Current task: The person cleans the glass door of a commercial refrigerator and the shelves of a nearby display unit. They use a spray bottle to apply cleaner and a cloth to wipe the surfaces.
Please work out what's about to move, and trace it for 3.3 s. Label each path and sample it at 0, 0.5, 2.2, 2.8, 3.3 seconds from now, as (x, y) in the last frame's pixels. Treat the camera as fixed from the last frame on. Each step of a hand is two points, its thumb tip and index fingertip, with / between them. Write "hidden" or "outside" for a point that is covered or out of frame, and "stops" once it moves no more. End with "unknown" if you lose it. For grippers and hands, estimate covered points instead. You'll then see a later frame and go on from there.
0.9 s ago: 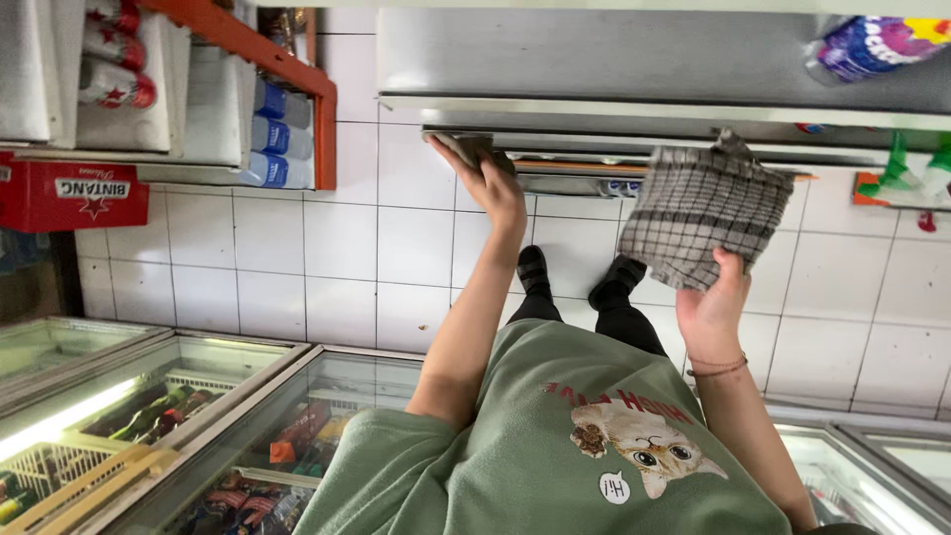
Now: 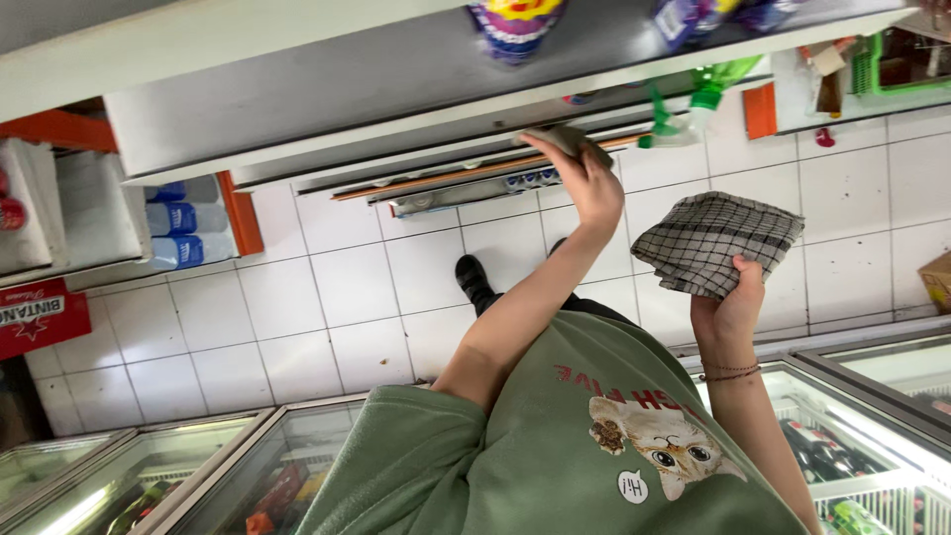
grey checkered cloth: (716, 242) (734, 209) (737, 142) hidden hidden
dark olive-grey rag: (572, 144) (591, 205) hidden (572, 61) (572, 61)
left hand: (580, 151)/(520, 134) (589, 235)/(566, 155) unknown
right hand: (737, 258)/(728, 231) (759, 234)/(755, 202) (916, 151)/outside unknown

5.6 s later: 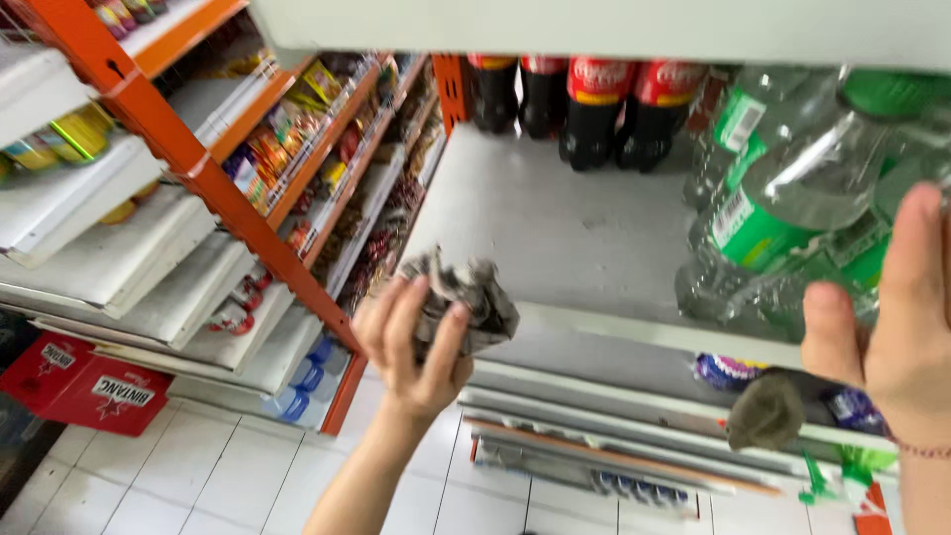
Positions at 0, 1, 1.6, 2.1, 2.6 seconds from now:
grey checkered cloth: (455, 302) (941, 390) outside outside outside
left hand: (452, 318)/(454, 290) outside outside outside outside

